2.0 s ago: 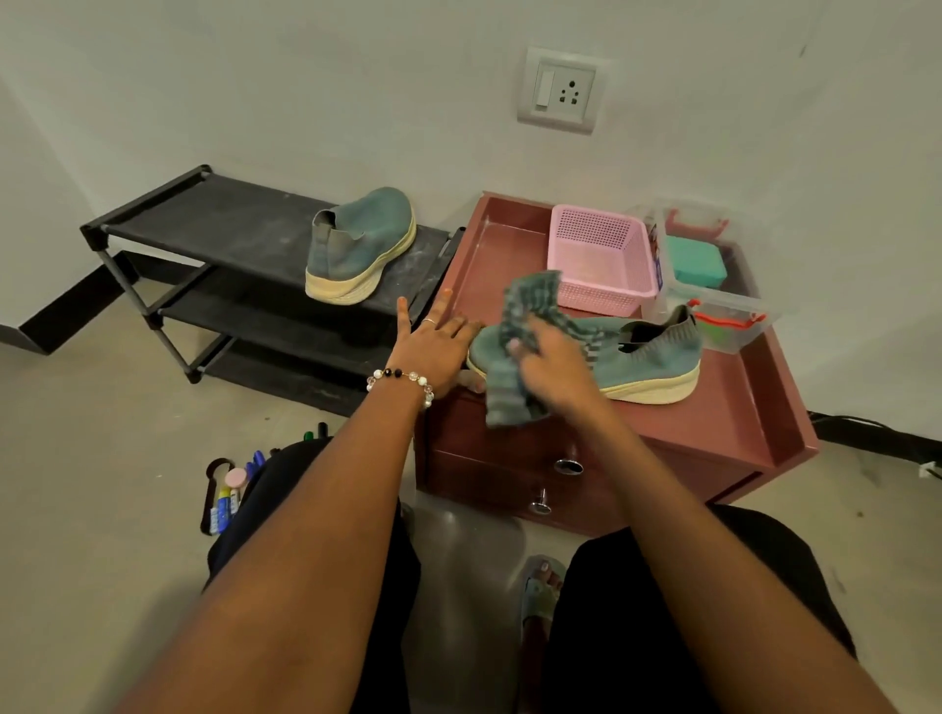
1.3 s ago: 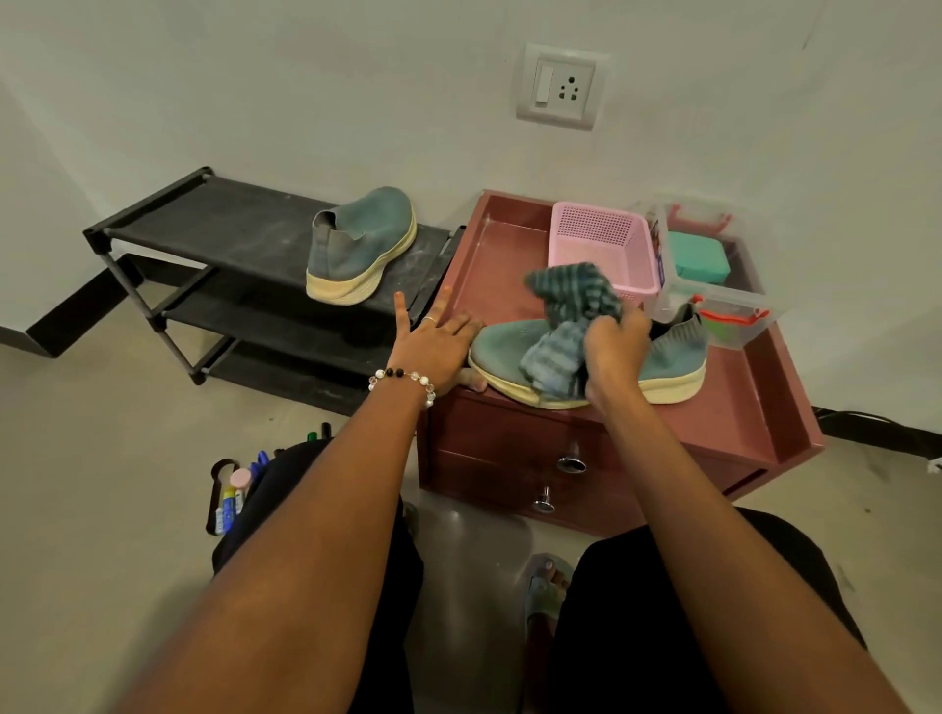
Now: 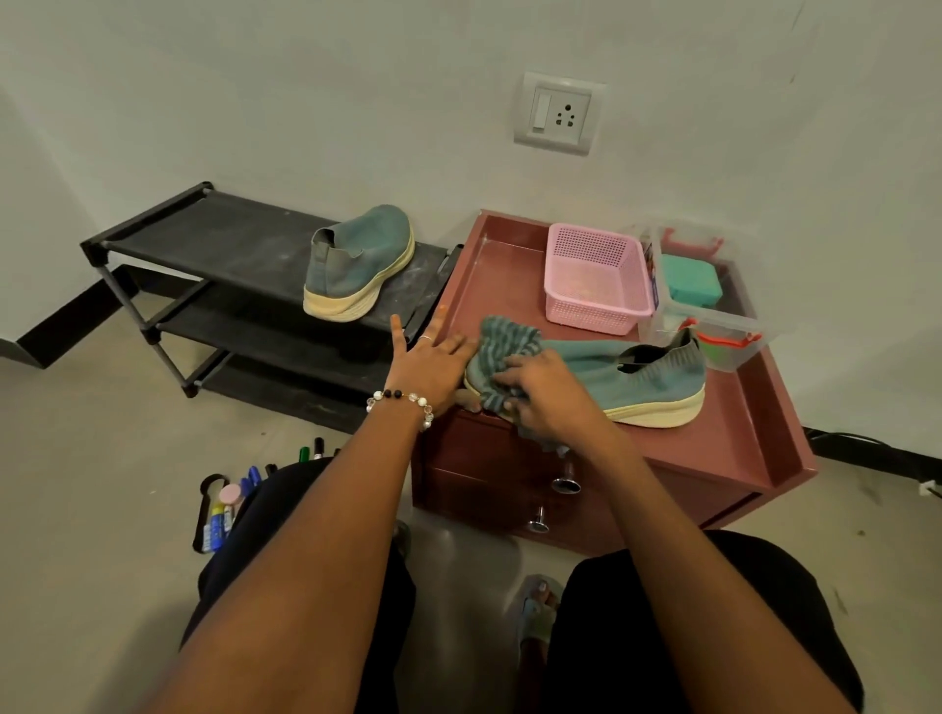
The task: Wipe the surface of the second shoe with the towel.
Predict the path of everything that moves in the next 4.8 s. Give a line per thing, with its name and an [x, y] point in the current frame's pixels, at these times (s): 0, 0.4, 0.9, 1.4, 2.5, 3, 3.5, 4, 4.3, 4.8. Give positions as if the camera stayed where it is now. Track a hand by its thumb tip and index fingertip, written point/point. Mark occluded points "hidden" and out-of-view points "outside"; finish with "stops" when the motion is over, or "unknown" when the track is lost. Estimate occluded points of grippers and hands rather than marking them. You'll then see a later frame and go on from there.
teal slip-on shoe with cream sole: [596, 378] [596, 378] [596, 378] [596, 378] [596, 378] [596, 378] [623, 389] [621, 390] [620, 389] [601, 390]
blue-green striped towel: [509, 365] [504, 368] [507, 352] [569, 390] [568, 358] [511, 402] [579, 396] [580, 412] [572, 403] [615, 412]
left hand: [484, 399]/[476, 330] [485, 402]/[476, 333] [483, 396]/[480, 335] [490, 396]/[481, 335] [492, 391]/[483, 333] [486, 395]/[480, 342] [525, 413]/[531, 330] [525, 434]/[525, 341] stops
right hand: [503, 394]/[490, 370] [496, 373]/[487, 364] [500, 375]/[503, 371] [560, 367]/[560, 357] [560, 348]/[576, 315] [524, 405]/[493, 378] [562, 394]/[577, 354] [587, 434]/[556, 384] [568, 425]/[547, 383] [623, 425]/[594, 391]

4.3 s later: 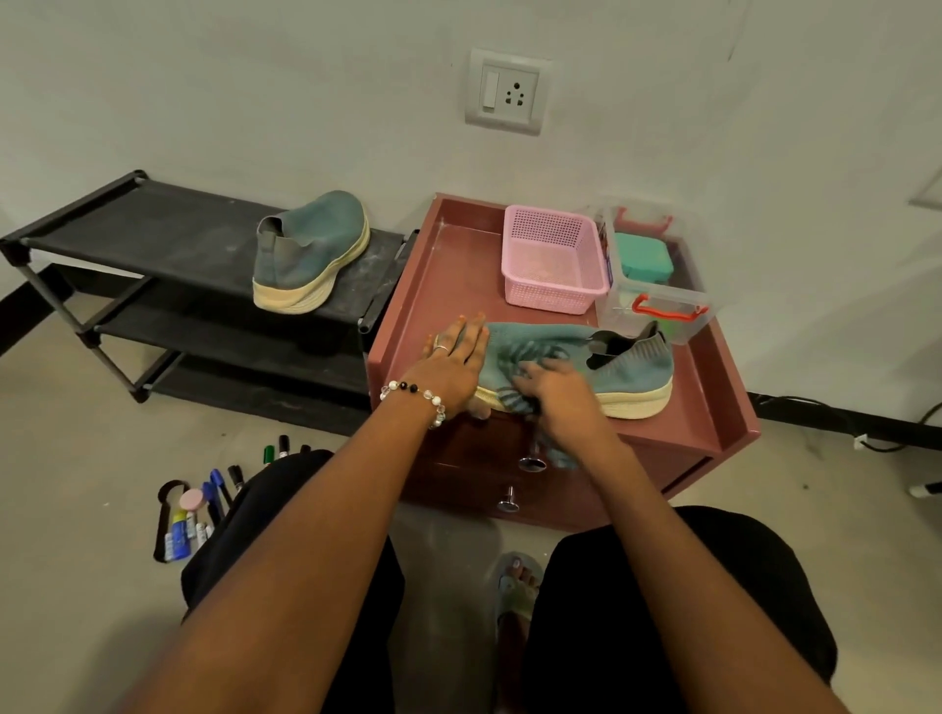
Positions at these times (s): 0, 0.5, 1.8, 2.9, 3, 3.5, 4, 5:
teal slip-on shoe with cream sole: [571, 365] [553, 367] [548, 365] [551, 357] [548, 352] [546, 350] [552, 338] [532, 361]
blue-green striped towel: [533, 383] [574, 389] [563, 375] [599, 350] [589, 344] [585, 332] [536, 384] [581, 378]
left hand: [484, 411]/[483, 327] [489, 414]/[482, 326] [472, 418]/[491, 329] [470, 385]/[488, 343] [473, 381]/[491, 338] [472, 380]/[494, 343] [452, 358]/[471, 328] [500, 417]/[502, 338]
right hand: [529, 404]/[508, 365] [582, 402]/[554, 370] [551, 362]/[569, 325] [572, 393]/[571, 325] [557, 393]/[559, 329] [563, 391]/[565, 329] [575, 367]/[560, 323] [569, 401]/[550, 367]

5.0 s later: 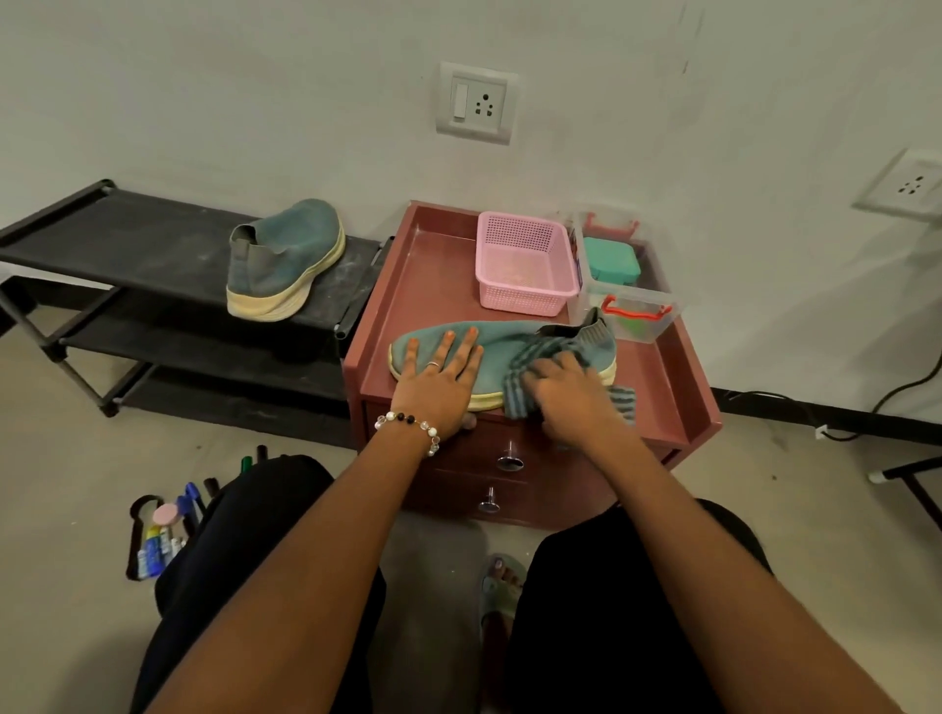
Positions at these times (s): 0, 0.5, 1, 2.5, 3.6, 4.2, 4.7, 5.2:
blue-green striped towel: [553, 377] [519, 399] [524, 387] [513, 396] [581, 373] [529, 393] [627, 377] [610, 380]
left hand: [476, 418]/[476, 340] [466, 395]/[479, 339] [474, 408]/[479, 336] [450, 385]/[476, 337] [496, 416]/[495, 335] [507, 410]/[505, 349] [508, 418]/[502, 348] [505, 418]/[505, 352]
right hand: [542, 399]/[523, 367] [513, 424]/[488, 395] [538, 415]/[502, 377] [476, 407]/[476, 380] [604, 366]/[606, 341] [550, 371]/[522, 359] [581, 379]/[580, 365] [579, 380]/[554, 364]

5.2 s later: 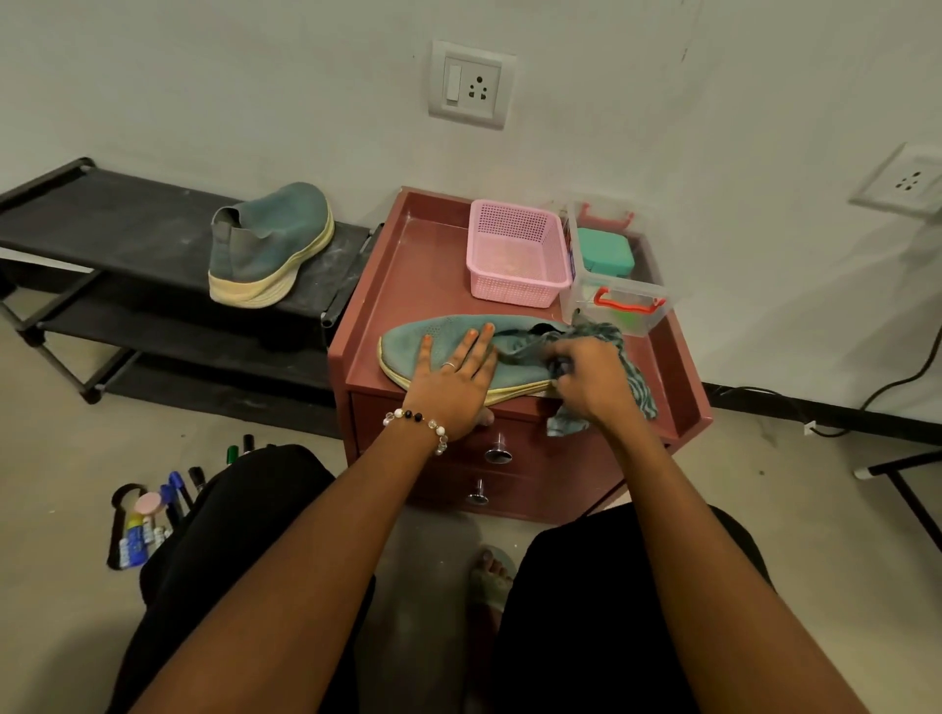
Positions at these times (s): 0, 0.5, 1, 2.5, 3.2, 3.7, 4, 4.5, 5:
blue-green striped towel: [601, 372] [586, 363] [574, 366] [558, 374] [562, 380] [598, 385] [601, 383] [637, 366] [548, 394]
right hand: [569, 372]/[544, 356] [568, 369]/[561, 355] [553, 372]/[551, 360] [524, 376]/[516, 366] [539, 380]/[511, 370] [601, 352]/[610, 310] [546, 395]/[597, 350] [693, 353]/[688, 321] [539, 408]/[556, 381]

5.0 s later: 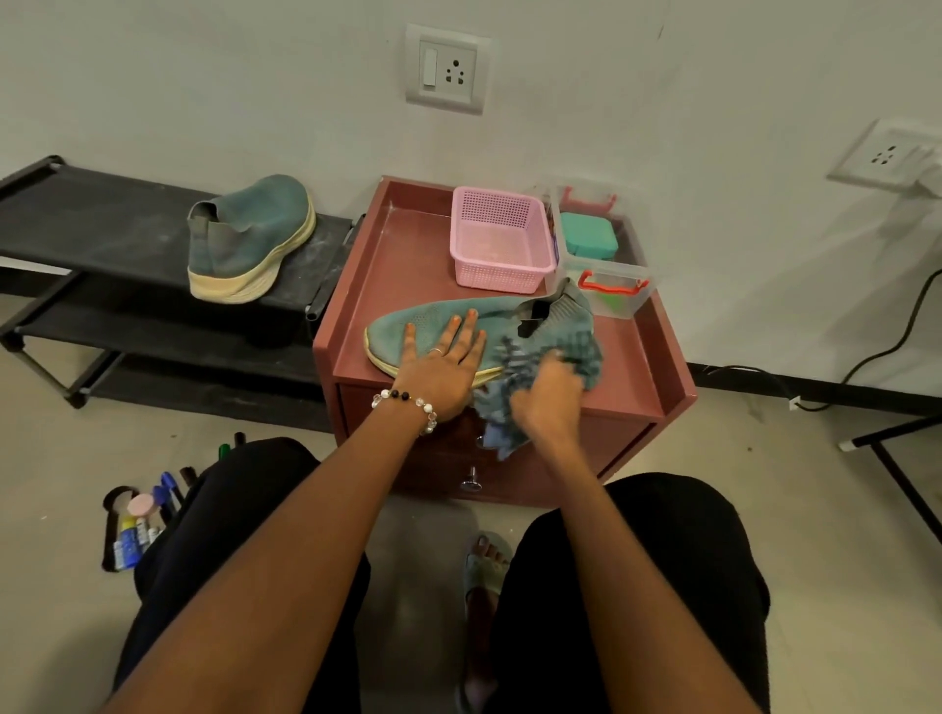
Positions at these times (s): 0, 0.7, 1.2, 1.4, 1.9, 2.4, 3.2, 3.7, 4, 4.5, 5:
blue-green striped towel: [536, 380] [577, 320] [573, 347] [589, 323] [594, 355] [560, 358] [585, 359] [589, 347] [597, 318] [552, 392] [516, 349]
right hand: [527, 394]/[543, 366] [552, 339]/[581, 310] [619, 309]/[592, 291] [594, 320]/[587, 302] [524, 340]/[534, 333] [560, 340]/[556, 333] [533, 347]/[536, 340] [642, 329]/[623, 289] [569, 350]/[576, 332] [571, 359]/[525, 347] [519, 373]/[523, 359]

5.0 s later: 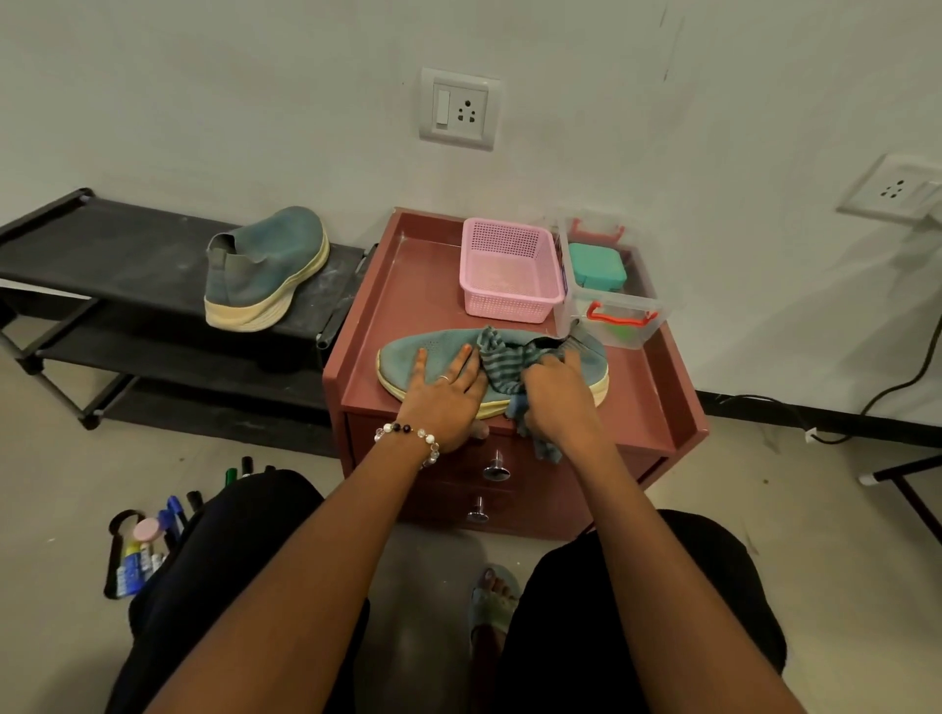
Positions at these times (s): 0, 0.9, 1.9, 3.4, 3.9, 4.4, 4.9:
teal slip-on shoe with cream sole: [495, 368] [496, 362] [488, 356] [460, 350] [466, 352] [463, 354] [456, 351]
blue-green striped towel: [524, 380] [512, 406] [602, 431] [526, 401] [599, 364] [605, 382] [605, 382]
left hand: [490, 421]/[485, 361] [489, 422]/[498, 360] [496, 412]/[513, 379] [489, 436]/[489, 354] [477, 400]/[481, 367] [465, 348]/[462, 349] [478, 373]/[430, 362]
right hand: [527, 404]/[530, 390] [533, 397]/[497, 386] [611, 439]/[609, 430] [542, 422]/[522, 393] [610, 367]/[601, 333] [478, 348]/[505, 360] [502, 356]/[508, 368]

